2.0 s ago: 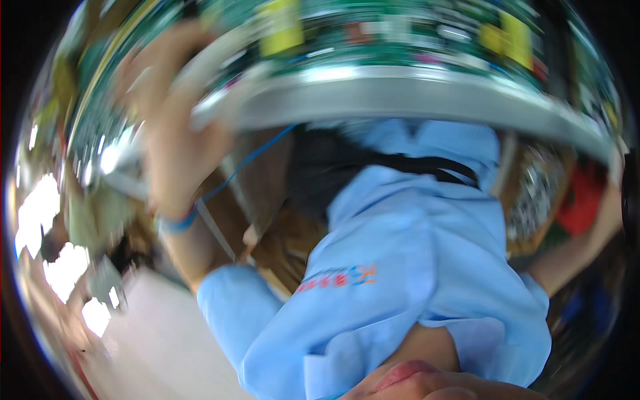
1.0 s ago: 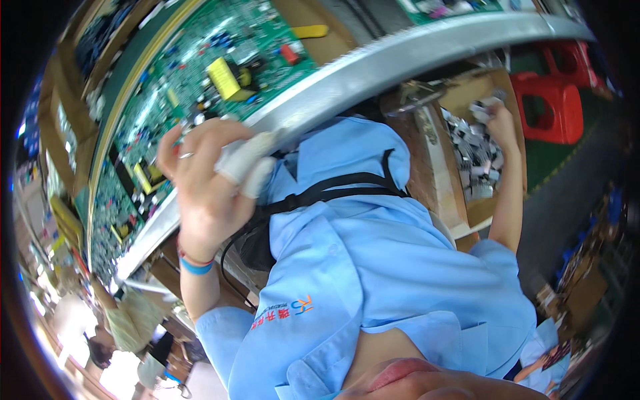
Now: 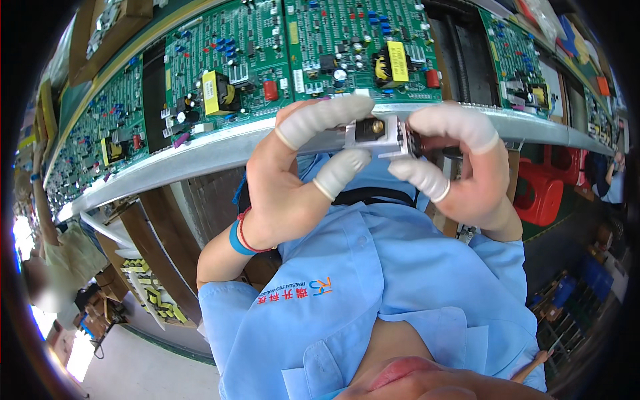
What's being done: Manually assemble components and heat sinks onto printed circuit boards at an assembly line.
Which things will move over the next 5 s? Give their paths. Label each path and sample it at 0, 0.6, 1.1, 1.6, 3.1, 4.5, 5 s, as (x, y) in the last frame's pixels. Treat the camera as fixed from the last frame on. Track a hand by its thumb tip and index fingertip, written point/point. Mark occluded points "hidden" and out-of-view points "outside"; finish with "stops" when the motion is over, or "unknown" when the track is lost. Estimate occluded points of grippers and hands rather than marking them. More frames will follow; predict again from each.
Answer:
finned heat sink with transistor: (408, 138) (371, 70) (359, 74) hidden hidden hidden hidden
finned heat sink with transistor: (373, 133) (190, 158) (201, 163) (241, 152) (210, 106) hidden hidden
green circuit board: (360, 45) (360, 45) (360, 45) (360, 45) hidden (407, 29) (466, 43)
green circuit board: (226, 62) (226, 62) (226, 62) (226, 62) (226, 62) (235, 65) (348, 19)
green circuit board: (115, 118) (115, 118) (115, 118) (115, 118) hidden (134, 113) (162, 90)
left hand: (359, 162)/(353, 102) (211, 178)/(159, 132) (220, 185)/(180, 138) (265, 172)/(170, 110) (199, 180)/(162, 164) (119, 140)/(113, 136) (143, 129)/(134, 117)
right hand: (391, 177)/(408, 116) (394, 78)/(377, 57) (384, 74)/(365, 58) (281, 156)/(242, 115) (223, 99)/(198, 97) (209, 72)/(202, 70) (287, 59)/(287, 59)

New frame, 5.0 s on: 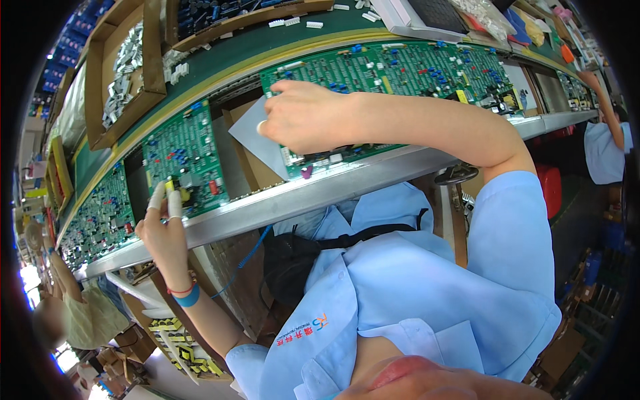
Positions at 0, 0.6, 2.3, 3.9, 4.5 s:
green circuit board: (432, 78) (494, 78) hidden hidden hidden
green circuit board: (335, 92) (435, 81) (444, 62) stops
green circuit board: (185, 162) (296, 117) (333, 105) (333, 105) (321, 95)
white plastic connector: hidden hidden hidden (278, 161) (297, 156)
left hand: (174, 196)/(163, 185) (319, 150)/(297, 127) (236, 71)/(238, 68) (272, 156)/(260, 162) (276, 153)/(287, 146)
right hand: (292, 131)/(292, 130) (411, 94)/(397, 91) (304, 59)/(309, 58) (321, 72)/(301, 59) (327, 140)/(303, 127)

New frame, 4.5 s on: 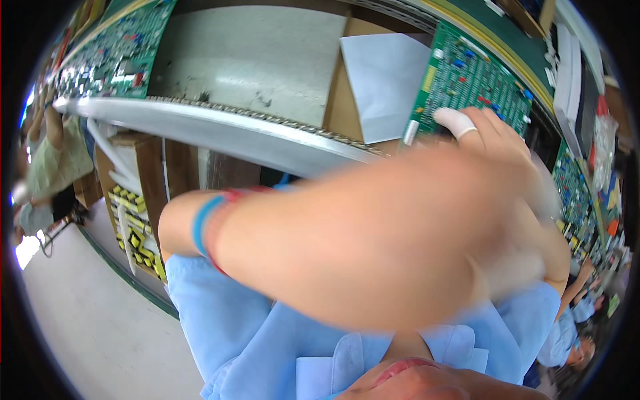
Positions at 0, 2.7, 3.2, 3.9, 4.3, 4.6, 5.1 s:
green circuit board: (470, 95) (469, 118) stops
blue cylindrical capacitor: hidden hidden (523, 132) (506, 132) (504, 158) (457, 157) (442, 156)
left hand: (486, 195)/(473, 171) (422, 121)/(474, 114) (441, 133)/(435, 132) outside outside outside (403, 1)/outside
right hand: (449, 146)/(443, 116) (566, 91)/(558, 88) (524, 142)/(523, 113) (506, 139)/(496, 115) (499, 167)/(503, 136) (456, 174)/(461, 154) (449, 171)/(453, 155)

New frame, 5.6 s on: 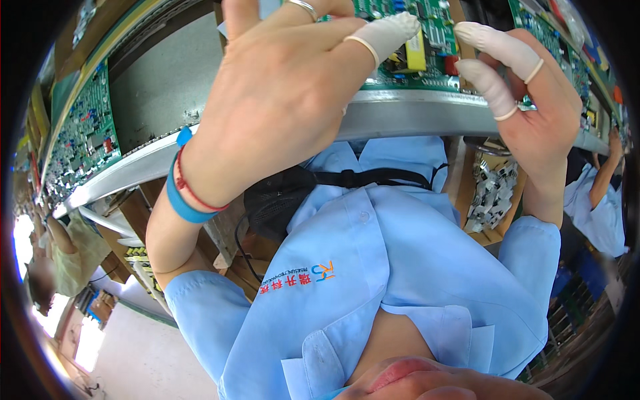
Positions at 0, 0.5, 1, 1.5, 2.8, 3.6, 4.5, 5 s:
finned heat sink with transistor: hidden hidden hidden hidden (559, 160) (447, 59) (396, 53) (391, 53)
left hand: (337, 61)/(388, 8) (338, 75)/outside (336, 64)/(387, 16) (338, 69)/(378, 20) (272, 39)/outside (181, 63)/(164, 33) (224, 67)/(212, 35) (229, 57)/(222, 18)
right hand: (464, 67)/(458, 28) (530, 113)/(533, 94) (556, 154)/(561, 142) (545, 162)/(550, 157) (571, 163)/(573, 140) (445, 82)/(430, 20) (412, 60)/(376, 37) (421, 51)/(394, 26)

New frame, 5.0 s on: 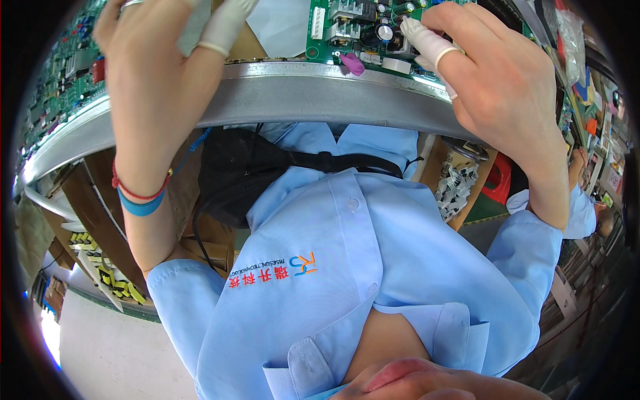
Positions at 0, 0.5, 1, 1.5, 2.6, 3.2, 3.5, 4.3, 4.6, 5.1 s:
green circuit board: (390, 18) (443, 20) (509, 50) (539, 74) (558, 81) stops
green circuit board: (59, 63) (59, 63) (59, 63) (87, 44) outside outside stops
finned heat sink with transistor: (402, 42) (427, 56) hidden hidden hidden hidden hidden hidden hidden hidden
left hand: (233, 1)/outside (303, 19)/(345, 0) (407, 39)/(435, 29) unknown
right hand: (452, 52)/(437, 20) (339, 137)/(335, 116) (428, 108)/(430, 100) (494, 119)/(484, 84) unknown

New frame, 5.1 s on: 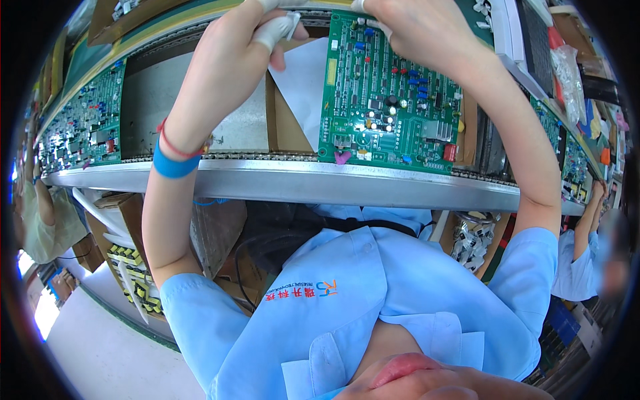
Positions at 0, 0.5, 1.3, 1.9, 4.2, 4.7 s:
white plastic connector: (292, 26) (323, 123) (329, 129) (329, 129) hidden hidden
left hand: (273, 33)/(298, 13) (312, 125)/(301, 126) (291, 101)/(267, 116) outside (324, 130)/(347, 116) (329, 128)/(346, 113)
right hand: (391, 21)/(386, 17) (472, 36)/(468, 24) (525, 18)/(524, 7) (529, 5)/outside unknown

